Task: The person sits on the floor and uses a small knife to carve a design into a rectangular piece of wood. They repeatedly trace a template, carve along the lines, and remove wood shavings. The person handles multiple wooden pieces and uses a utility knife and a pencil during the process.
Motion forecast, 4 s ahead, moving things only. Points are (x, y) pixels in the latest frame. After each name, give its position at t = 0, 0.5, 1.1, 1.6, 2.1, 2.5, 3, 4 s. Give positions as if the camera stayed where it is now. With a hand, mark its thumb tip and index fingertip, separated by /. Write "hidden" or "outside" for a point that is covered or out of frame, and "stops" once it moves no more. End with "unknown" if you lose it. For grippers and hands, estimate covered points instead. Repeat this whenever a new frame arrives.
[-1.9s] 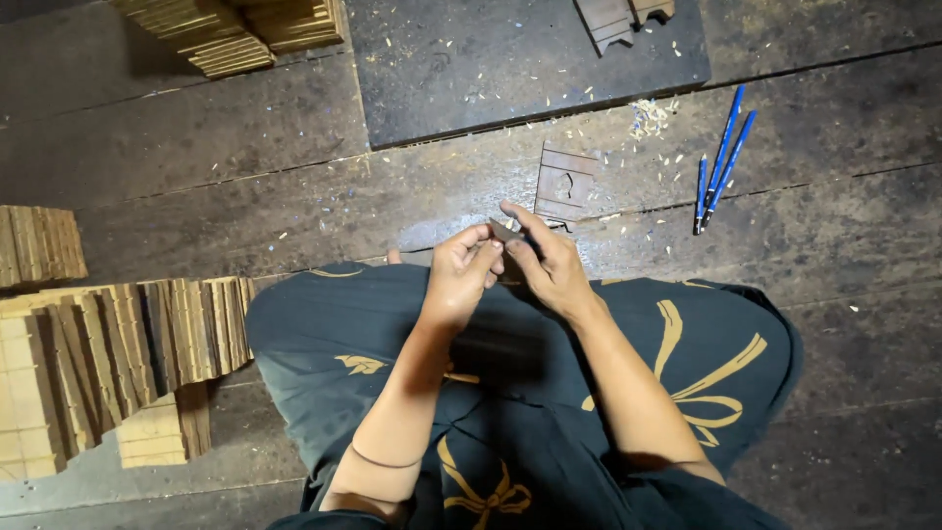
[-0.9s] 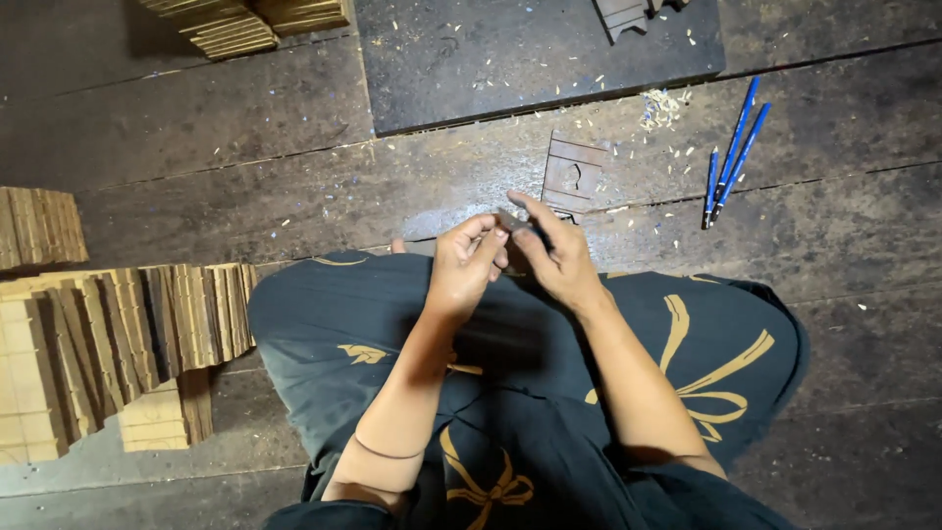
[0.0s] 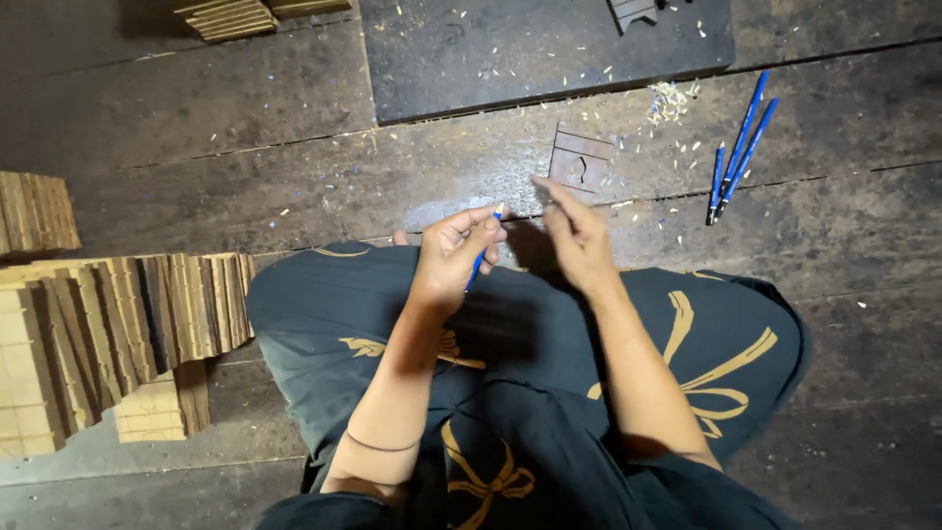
blue pencil: (483, 250) (506, 233) (494, 247) (499, 249) (501, 248) (479, 243) (498, 238) (500, 217)
blue utility knife: (556, 206) (523, 231) (532, 221) (524, 232) (546, 237) (582, 192) (522, 233) (646, 249)
left hand: (494, 223)/(501, 211) (502, 228)/(512, 226) (497, 224)/(505, 216) (502, 226)/(513, 220) (502, 230)/(513, 226) (478, 223)/(488, 216) (497, 224)/(509, 218) (504, 221)/(504, 202)
right hand: (547, 209)/(534, 181) (513, 233)/(505, 202) (525, 226)/(514, 194) (519, 233)/(509, 202) (516, 233)/(511, 204) (575, 191)/(563, 168) (514, 232)/(509, 194) (606, 193)/(618, 175)

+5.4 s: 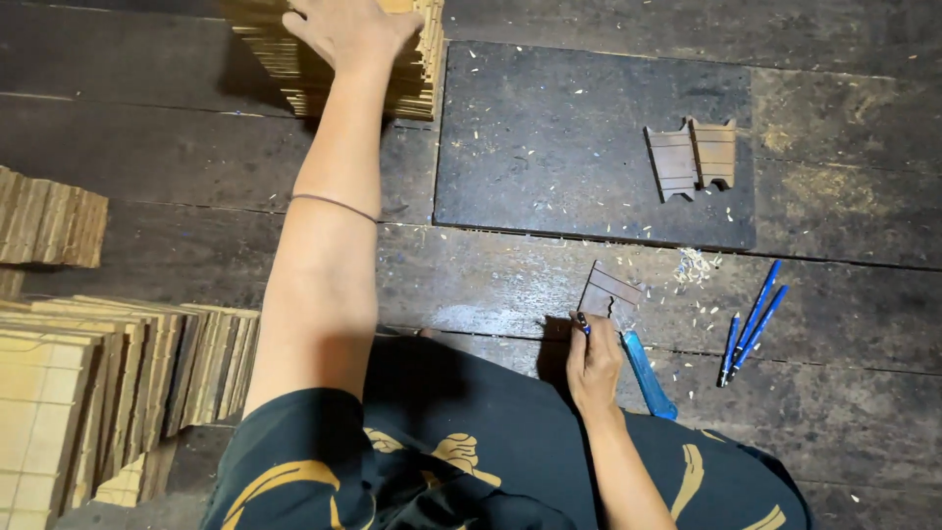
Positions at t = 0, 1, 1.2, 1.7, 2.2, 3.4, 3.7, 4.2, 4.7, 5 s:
blue pencil: (583, 324) (599, 318) (597, 321) (623, 329) (652, 323) (505, 309) (511, 305) (514, 301) (505, 306) (503, 302)
dark brown wooden template with cutout: (609, 302) (606, 305) (604, 306) (603, 300) (634, 289) (480, 271) stops
orange-tan rectangular wood piece: (395, 7) (478, 290) (480, 289) (478, 273) (465, 274) (476, 270) stops
left hand: (415, 14)/outside (478, 342)/(447, 282) (473, 336)/(450, 277) (475, 319)/(451, 256) (435, 314)/(425, 268) (460, 318)/(459, 263) (456, 323)/(461, 261) (454, 321)/(459, 259) (465, 318)/(463, 261) (465, 318)/(462, 260)
right hand: (582, 328)/(574, 313) (563, 331)/(610, 320) (567, 332)/(608, 322) (582, 328)/(623, 320) (632, 295)/(645, 302) (488, 312)/(505, 295) (493, 316)/(509, 291) (486, 318)/(513, 288) (485, 311)/(504, 286) (488, 311)/(504, 286)

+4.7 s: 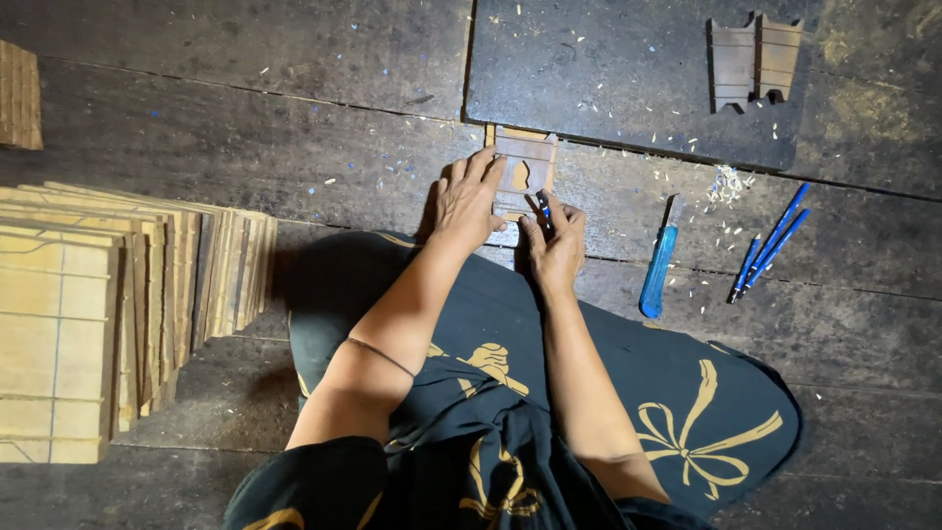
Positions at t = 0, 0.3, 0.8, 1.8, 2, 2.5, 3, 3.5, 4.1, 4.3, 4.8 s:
blue pencil: (545, 215) (542, 212) (625, 220) (571, 230) (586, 249) (585, 164) (573, 224) (518, 240) (507, 233) (503, 231) (494, 226)
left hand: (501, 227)/(503, 163) (503, 227)/(503, 162) (517, 224)/(516, 172) (516, 215)/(516, 167) (516, 216)/(516, 167) (515, 216)/(515, 167) (515, 214)/(515, 166) (498, 148)/(503, 162) (496, 129)/(540, 34) (493, 123)/(540, 29) (502, 142)/(540, 28)
right hand: (523, 220)/(544, 194) (525, 220)/(544, 193) (611, 206)/(595, 214) (555, 216)/(558, 214) (563, 233)/(568, 231) (574, 152)/(578, 148) (555, 217)/(559, 215) (508, 236)/(508, 224) (493, 177)/(487, 161) (497, 172)/(489, 157) (494, 249)/(492, 228)

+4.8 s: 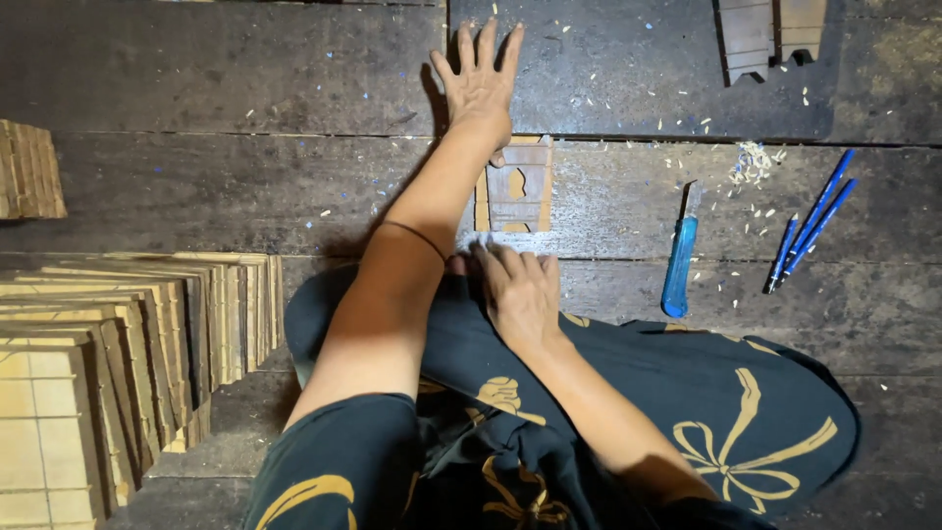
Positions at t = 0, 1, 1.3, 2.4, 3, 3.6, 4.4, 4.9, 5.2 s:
blue pencil: (483, 243) (554, 242) (567, 167) (538, 110) (553, 147) (530, 200) (542, 197) (540, 207) (551, 178)
left hand: (490, 149)/(515, 23) (491, 157)/(505, 143) (505, 217)/(503, 166) stops
right hand: (485, 267)/(482, 246) (536, 233)/(531, 226) (548, 162)/(557, 156) (516, 124)/(521, 121) (539, 143)/(536, 139) (518, 191)/(519, 191) (523, 190)/(528, 187) (521, 201)/(525, 200) (527, 190)/(530, 183)

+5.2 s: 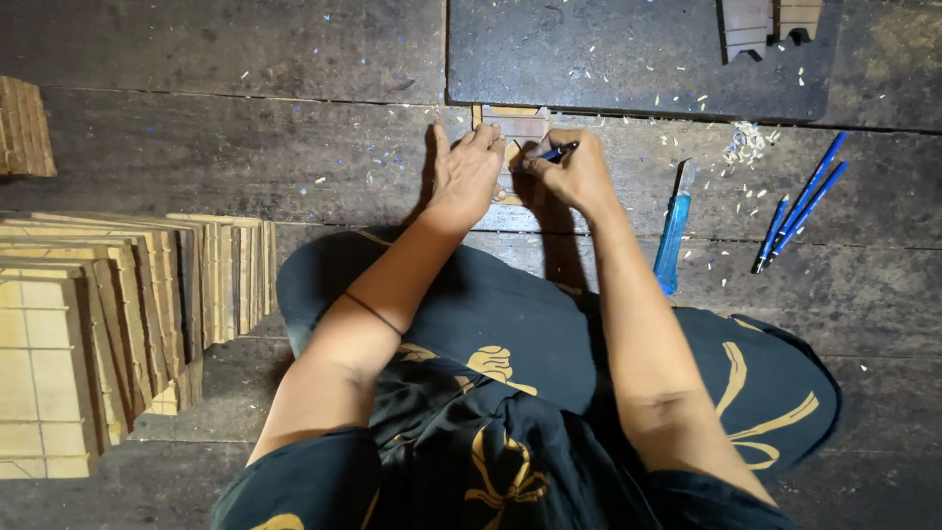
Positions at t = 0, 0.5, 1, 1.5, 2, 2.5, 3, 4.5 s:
blue pencil: (551, 153) (521, 168) (514, 152) (507, 137) (501, 123) (495, 109) (534, 114) (521, 240)
left hand: (500, 192)/(499, 144) (498, 191)/(502, 142) (486, 167)/(504, 143) (487, 160)/(505, 147) (493, 163)/(508, 148) (487, 190)/(493, 151) (503, 194)/(502, 144) (492, 191)/(499, 147)
right hand: (526, 164)/(530, 158) (510, 185)/(511, 167) (503, 167)/(502, 161) (488, 162)/(495, 154) (489, 173)/(493, 168) (503, 145)/(513, 130) (522, 146)/(539, 122) (506, 230)/(499, 224)

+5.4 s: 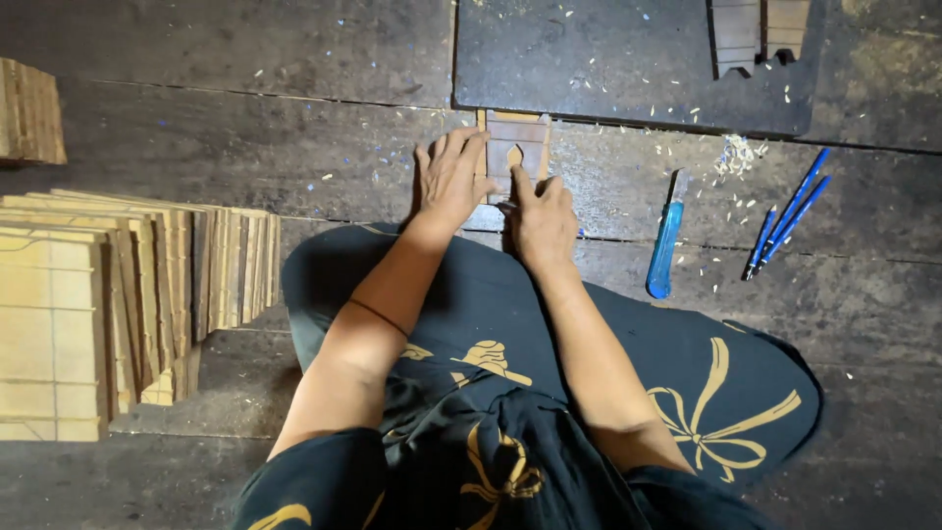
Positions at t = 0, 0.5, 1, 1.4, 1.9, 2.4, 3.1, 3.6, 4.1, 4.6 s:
blue pencil: (567, 227) (578, 218) (580, 216) (582, 216) (582, 213) (585, 208) (598, 206) stops
dark brown wooden template with cutout: (515, 156) (602, 176) (602, 175) (597, 179) (595, 181) (604, 172) (617, 170) stops
orange-tan rectangular wood piece: (514, 156) (516, 148) (524, 247) (224, 433) (143, 362) (143, 386) stops
yellowish rectangular wood piece: hidden hidden hidden hidden hidden hidden outside outside outside (520, 169)
left hand: (493, 182)/(488, 142) (548, 183)/(498, 128) (524, 319)/(502, 212) (225, 513)/(185, 401) (163, 375)/(68, 327) (232, 387)/(228, 380) outside outside outside (544, 217)/(501, 153)
right hand: (514, 211)/(521, 172) (577, 223)/(594, 196) (580, 221)/(598, 193) (587, 220)/(601, 191) (586, 219)/(599, 190) (576, 202)/(603, 183) (589, 200)/(615, 181) (587, 200)/(615, 179) (590, 202)/(617, 183) (584, 205)/(614, 188)

